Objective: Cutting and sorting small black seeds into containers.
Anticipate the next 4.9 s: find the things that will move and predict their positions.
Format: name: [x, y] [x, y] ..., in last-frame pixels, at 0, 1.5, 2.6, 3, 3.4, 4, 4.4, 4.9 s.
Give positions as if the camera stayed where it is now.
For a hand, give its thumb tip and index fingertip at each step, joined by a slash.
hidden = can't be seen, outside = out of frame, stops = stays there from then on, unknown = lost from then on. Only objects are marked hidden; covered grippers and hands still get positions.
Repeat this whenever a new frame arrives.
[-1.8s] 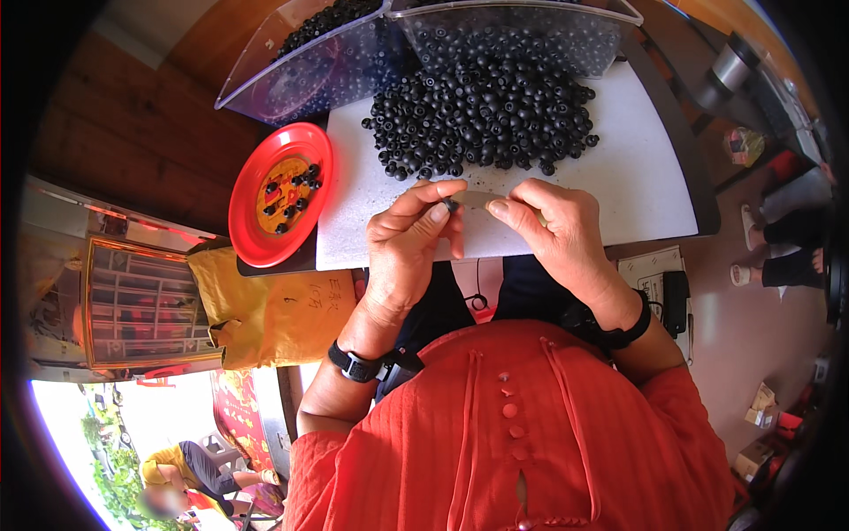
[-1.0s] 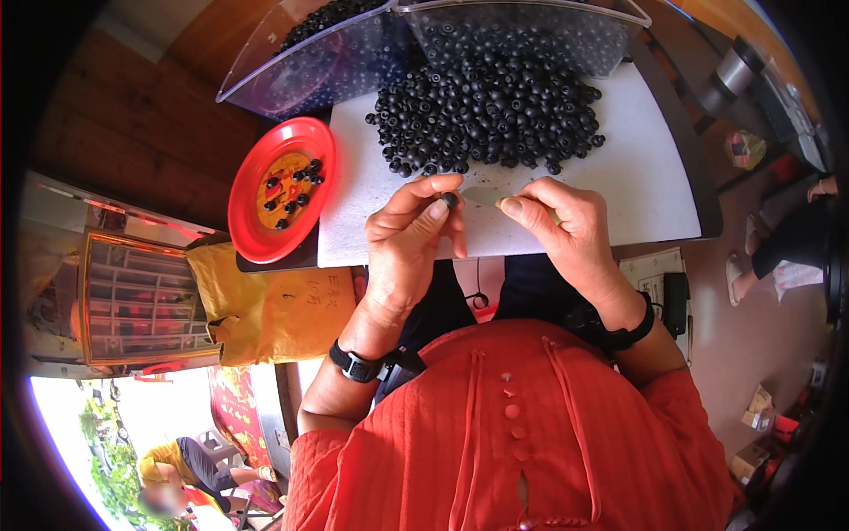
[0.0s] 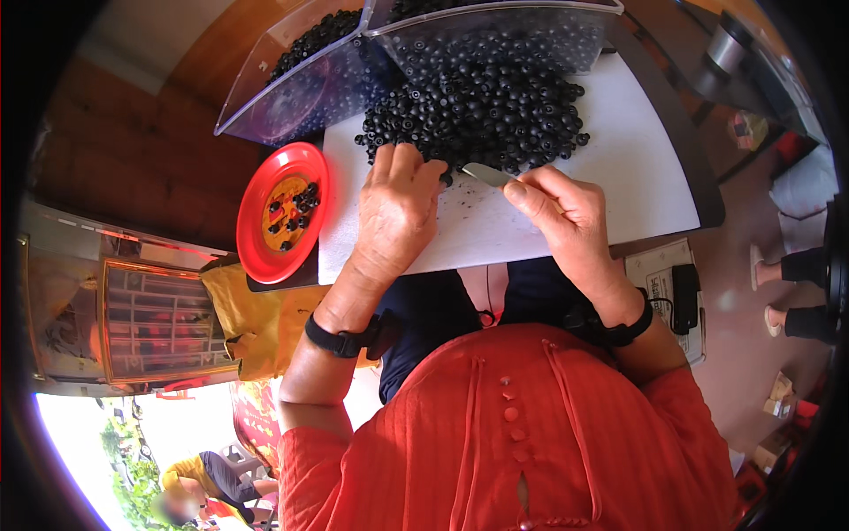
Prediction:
small knife: [492, 177] [482, 180] [485, 185] [486, 187] [457, 206] [460, 207] [459, 208] [455, 216]
small black seed: [446, 177] [463, 198] [463, 204] [434, 204] [431, 208] stops
left hand: [434, 184]/[438, 169] [459, 203]/[456, 189] [460, 212]/[457, 198] [424, 204]/[439, 191] [418, 209]/[436, 191] [428, 217]/[439, 193] unknown

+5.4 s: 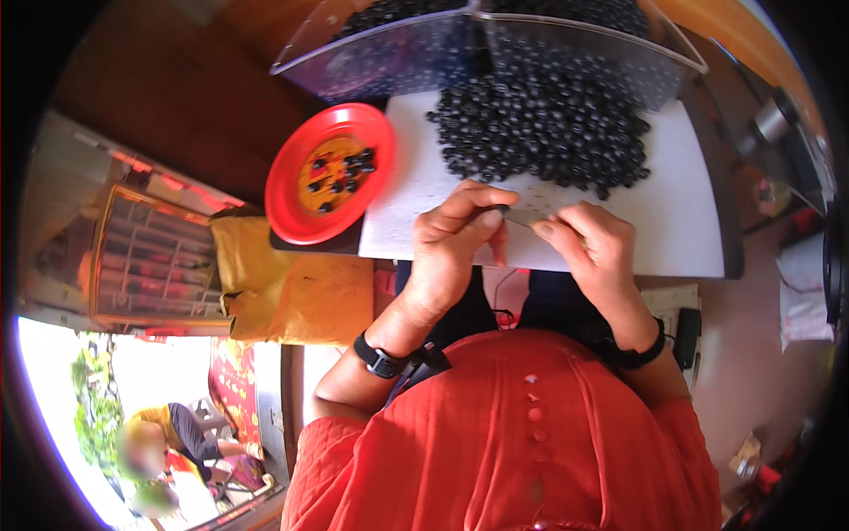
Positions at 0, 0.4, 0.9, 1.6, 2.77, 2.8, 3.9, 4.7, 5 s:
small knife: [525, 218] [532, 219] [547, 198] [540, 202] [529, 204] [529, 204] [522, 216] [535, 220] [552, 214]
small black seed: [501, 210] [358, 169] hidden hidden hidden hidden hidden hidden hidden
small black seed: hidden hidden [490, 173] [487, 193] [503, 208] [503, 208] [497, 210] [371, 166] hidden
left hand: [493, 214]/[510, 199] [358, 177]/[357, 161] [482, 182]/[484, 168] [479, 200]/[484, 185] [496, 209]/[511, 190] [497, 210]/[511, 189] [493, 211]/[511, 197] [369, 176]/[374, 157] [397, 177]/[397, 161]
right hand: [541, 221]/[561, 230] [544, 223]/[561, 226] [562, 209]/[566, 211] [558, 211]/[563, 212] [543, 205]/[570, 222] [543, 204]/[571, 222] [536, 214]/[570, 228] [551, 216]/[567, 223] [565, 213]/[569, 217]

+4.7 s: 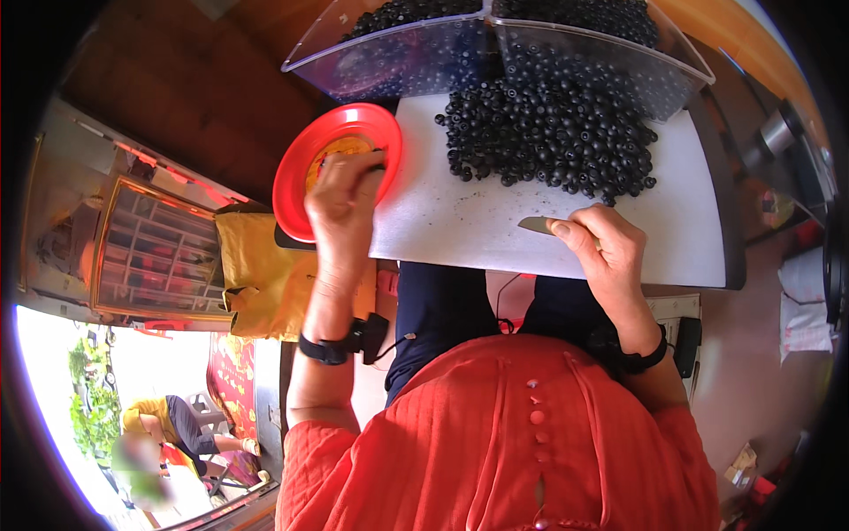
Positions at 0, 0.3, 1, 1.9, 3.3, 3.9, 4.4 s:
small knife: [539, 226] [556, 220] [548, 225] [546, 225] [538, 224] [531, 207] [551, 219]
small black seed: hidden hidden hidden [502, 186] [489, 218] [481, 195] [481, 196]
left hand: [375, 177]/[380, 159] [402, 179]/[402, 163] [497, 210]/[496, 203] [501, 189]/[496, 179] [482, 226]/[486, 214] [482, 202]/[488, 190] [476, 196]/[487, 183]
right hand: [555, 221]/[570, 229] [568, 220]/[572, 223] [568, 223]/[576, 228] [566, 222]/[577, 229] [556, 220]/[570, 227] [550, 212]/[570, 223] [568, 218]/[589, 220]

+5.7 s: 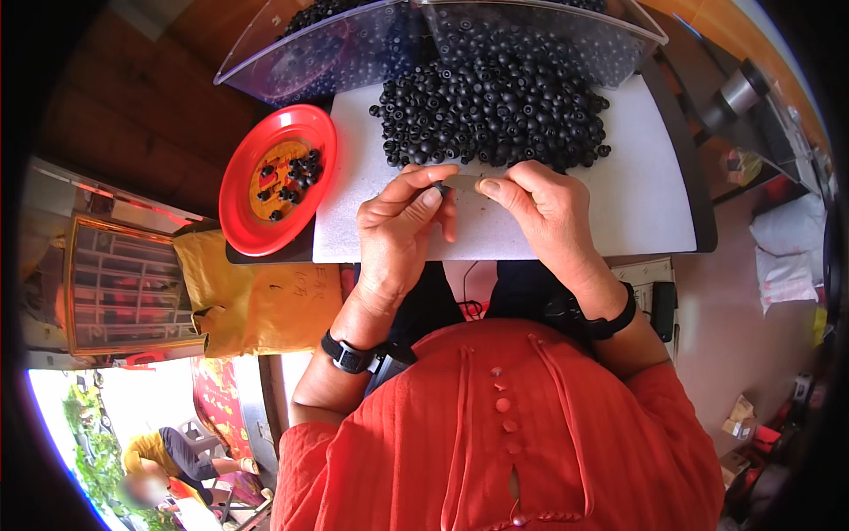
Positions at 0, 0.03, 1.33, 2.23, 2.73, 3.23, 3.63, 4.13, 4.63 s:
small knife: [467, 183] [467, 183] [468, 185] [480, 184] [486, 186] [474, 191] stops
small black seed: [439, 189] [439, 189] [439, 190] [326, 169] hidden hidden hidden hidden hidden
left hand: [433, 191]/[448, 167] [433, 191]/[449, 168] [433, 191]/[448, 171] [324, 181]/[325, 156] [326, 418]/[317, 377] outside [162, 481]/[135, 447] [182, 328]/[158, 300] [404, 167]/[400, 156]
right hand: [484, 184]/[509, 197] [483, 184]/[509, 197] [483, 186]/[510, 197] [499, 184]/[514, 193] stops

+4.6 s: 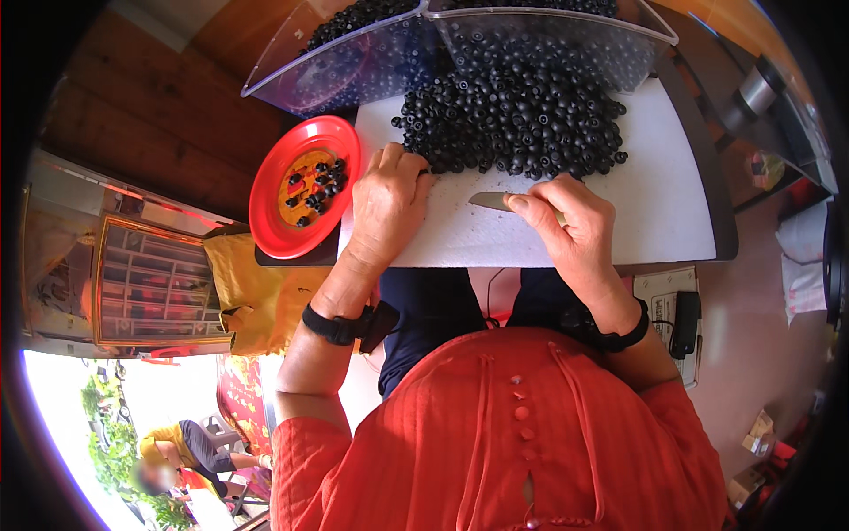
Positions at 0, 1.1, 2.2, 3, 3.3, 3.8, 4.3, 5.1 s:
small black seed: [424, 171] [425, 186] [459, 202] [464, 208] [463, 208] [346, 186] hidden hidden
small black seed: hidden hidden hidden hidden hidden hidden [416, 162] [410, 182]
left hand: [425, 176]/[421, 166] [416, 195]/[419, 181] [453, 205]/[464, 181] [462, 211]/[477, 189] [460, 210]/[475, 192] [345, 200]/[354, 174] [415, 166]/[410, 157] [405, 187]/[405, 180]

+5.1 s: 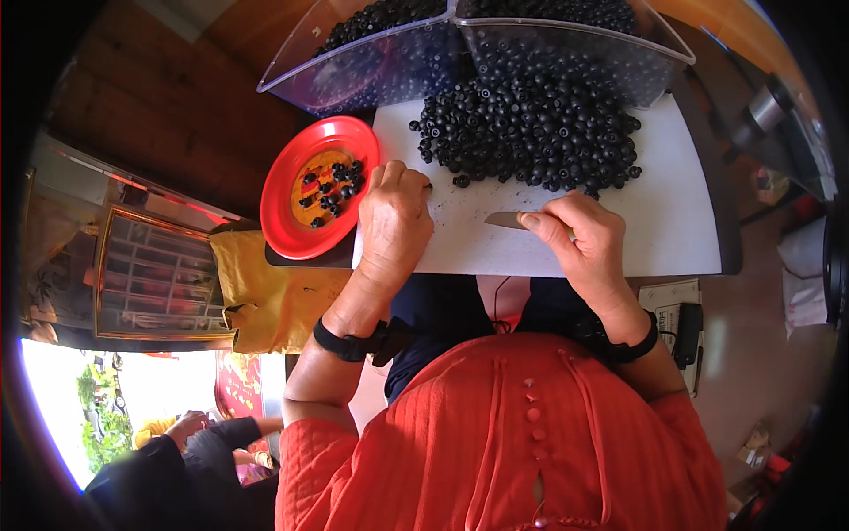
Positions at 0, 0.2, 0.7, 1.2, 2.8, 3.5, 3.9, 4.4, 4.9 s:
small knife: [508, 220] [511, 216] [508, 219] [517, 203] [504, 214] [520, 203] stops
small black seed: [428, 187] [437, 189] [460, 196] [486, 204] [479, 213] hidden hidden hidden hidden
small black seed: hidden hidden hidden hidden hidden hidden [460, 182] [475, 194] hidden
left hand: [423, 192]/[423, 184] [415, 194]/[424, 184] [440, 205]/[448, 196] [477, 206]/[489, 191] [477, 215]/[491, 196] [441, 193]/[442, 177] [457, 192]/[454, 180] [467, 199]/[474, 185] [466, 198]/[476, 183]
right hand: [527, 214]/[547, 224] [528, 211]/[548, 221] [524, 216]/[546, 226] [536, 202]/[550, 209] [520, 211]/[547, 222] [541, 200]/[551, 209] stops

